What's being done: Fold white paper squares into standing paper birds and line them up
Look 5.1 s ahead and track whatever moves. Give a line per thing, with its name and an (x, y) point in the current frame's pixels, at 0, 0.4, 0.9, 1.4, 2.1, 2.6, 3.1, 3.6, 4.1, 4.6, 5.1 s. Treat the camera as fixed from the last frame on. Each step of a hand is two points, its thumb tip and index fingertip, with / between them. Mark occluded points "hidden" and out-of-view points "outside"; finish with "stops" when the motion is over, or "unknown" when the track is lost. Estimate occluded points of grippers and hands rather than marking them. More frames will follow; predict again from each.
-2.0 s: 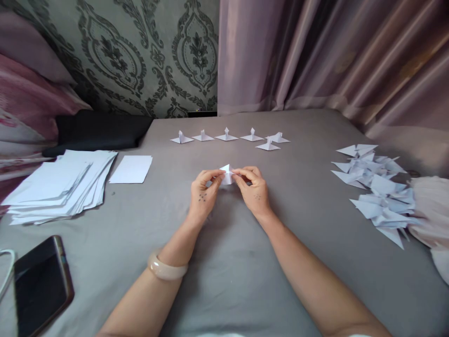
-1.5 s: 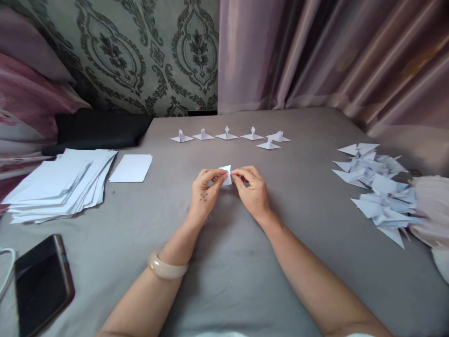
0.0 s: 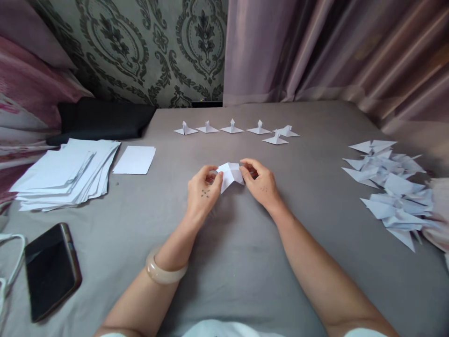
partly folded white paper: (230, 175) (230, 173) (230, 170) (229, 170) (230, 173) (228, 190) (230, 174) (231, 170) (231, 170) (232, 180) (231, 180)
left hand: (221, 173)/(220, 170) (226, 173)/(225, 172) (227, 171)/(228, 168) (229, 169)/(227, 167) (229, 169)/(229, 170) (217, 169)/(216, 170) (230, 174)/(229, 171) (232, 170)/(230, 167) (230, 169)/(230, 170) (231, 175)/(231, 176) (232, 177)/(231, 178)
right hand: (242, 169)/(239, 163) (236, 171)/(237, 165) (236, 170)/(234, 166) (234, 169)/(235, 165) (237, 169)/(235, 170) (245, 174)/(246, 176) (236, 173)/(235, 170) (235, 167)/(234, 164) (236, 169)/(232, 170) (238, 175)/(235, 179) (236, 178)/(235, 180)

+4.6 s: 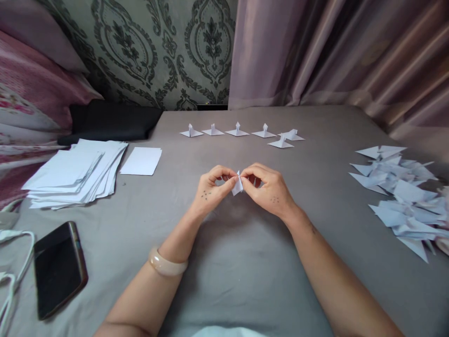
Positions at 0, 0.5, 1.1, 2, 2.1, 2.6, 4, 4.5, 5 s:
partly folded white paper: (238, 183) (237, 183) (241, 190) (239, 182) (239, 182) (240, 178) (244, 182) (243, 166) (239, 161)
left hand: (237, 178)/(237, 179) (238, 180)/(237, 182) (242, 185)/(240, 183) (234, 175)/(232, 175) (234, 175)/(232, 175) (240, 179)/(233, 169) (243, 182)/(240, 172) (240, 173)/(234, 172) (239, 173)/(229, 161)
right hand: (245, 179)/(241, 183) (242, 181)/(242, 184) (246, 181)/(246, 186) (242, 179)/(242, 176) (242, 179)/(242, 177) (244, 176)/(246, 174) (245, 180)/(242, 172) (264, 163)/(264, 152) (242, 172)/(245, 168)

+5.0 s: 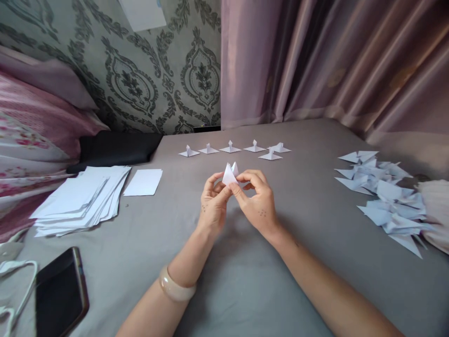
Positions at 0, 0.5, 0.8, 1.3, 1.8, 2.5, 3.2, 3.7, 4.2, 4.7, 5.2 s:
partly folded white paper: (230, 175) (230, 172) (234, 176) (240, 179) (241, 178) (240, 177) (241, 178) (240, 180) (241, 182) (245, 182) (245, 185)
left hand: (231, 186)/(223, 176) (229, 185)/(228, 179) (230, 189)/(231, 184) (233, 192)/(238, 186) (235, 190)/(244, 183) (236, 191)/(242, 182) (239, 193)/(243, 183) (240, 192)/(241, 188) (239, 193)/(243, 189) (237, 192)/(245, 187) (235, 189)/(244, 186)
right hand: (233, 185)/(236, 181) (239, 183)/(237, 183) (249, 189)/(244, 184) (248, 189)/(249, 183) (252, 188)/(249, 193) (251, 187)/(246, 189) (250, 188)/(246, 187) (250, 190)/(245, 189) (252, 193)/(245, 193) (257, 191)/(252, 183) (261, 189)/(246, 191)

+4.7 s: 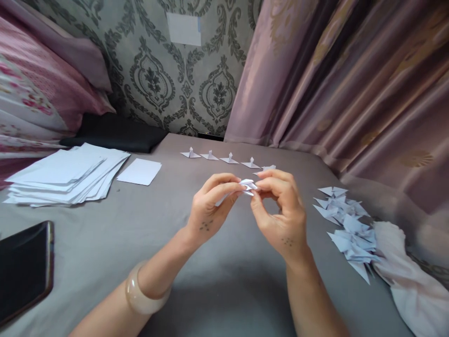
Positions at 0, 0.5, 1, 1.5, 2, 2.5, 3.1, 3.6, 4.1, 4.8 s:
partly folded white paper: (248, 186) (245, 190) (243, 188) (243, 184) (249, 189) (245, 184) (244, 193) (236, 185) (234, 189) (232, 191)
left hand: (239, 193)/(247, 190) (237, 191)/(245, 190) (236, 194)/(247, 192) (234, 187)/(242, 186) (241, 193)/(249, 192) (241, 187)/(240, 181) (245, 193)/(245, 188) (231, 178)/(234, 176) (235, 180)/(233, 178) (229, 188)/(226, 197)
right hand: (255, 196)/(255, 187) (257, 196)/(245, 195) (250, 193)/(245, 190) (260, 191)/(253, 188) (255, 194)/(250, 191) (248, 193)/(250, 189) (251, 193)/(246, 193) (237, 194)/(237, 187) (234, 195)/(235, 192) (233, 193)/(234, 195)

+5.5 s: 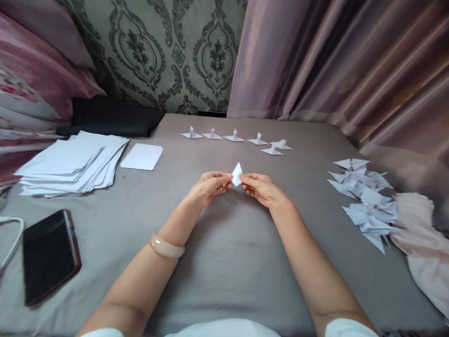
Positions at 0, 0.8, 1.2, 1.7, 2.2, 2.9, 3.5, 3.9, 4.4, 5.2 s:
partly folded white paper: (237, 175) (236, 186) (237, 187) (234, 186) (235, 186) (236, 188) (236, 185) (238, 186) (235, 181) (225, 171)
left hand: (236, 177)/(233, 179) (232, 187)/(229, 189) (230, 189)/(236, 191) (226, 201)/(231, 194) (222, 203)/(232, 193) (225, 203)/(233, 194) (225, 197)/(239, 189) (241, 199)/(240, 193) (232, 179)/(232, 183) (225, 172)/(225, 173)
right hand: (238, 176)/(240, 178) (239, 191)/(242, 195) (248, 182)/(243, 180) (239, 199)/(229, 192) (235, 186)/(234, 186) (236, 180)/(241, 178) (236, 179)/(241, 177) (239, 174)/(242, 176) (249, 159)/(241, 164) (224, 178)/(224, 179)

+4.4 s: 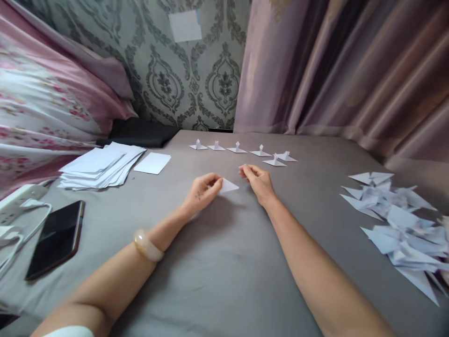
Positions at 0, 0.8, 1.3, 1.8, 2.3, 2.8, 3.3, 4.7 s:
partly folded white paper: (227, 186) (217, 175) (214, 183) (221, 194) (224, 205) stops
left hand: (223, 183)/(224, 189) (215, 175)/(218, 177) (216, 177)/(216, 181) (221, 187)/(216, 192) (222, 198)/(216, 203) (219, 202)/(221, 203) (217, 208)/(223, 207) (219, 203)/(221, 206)
right hand: (242, 165)/(238, 171) (214, 180)/(217, 183) (214, 185)/(214, 185) (220, 184)/(223, 188) (228, 199)/(226, 200) (236, 204)/(229, 201) (232, 211)/(228, 208) (231, 207)/(230, 207)

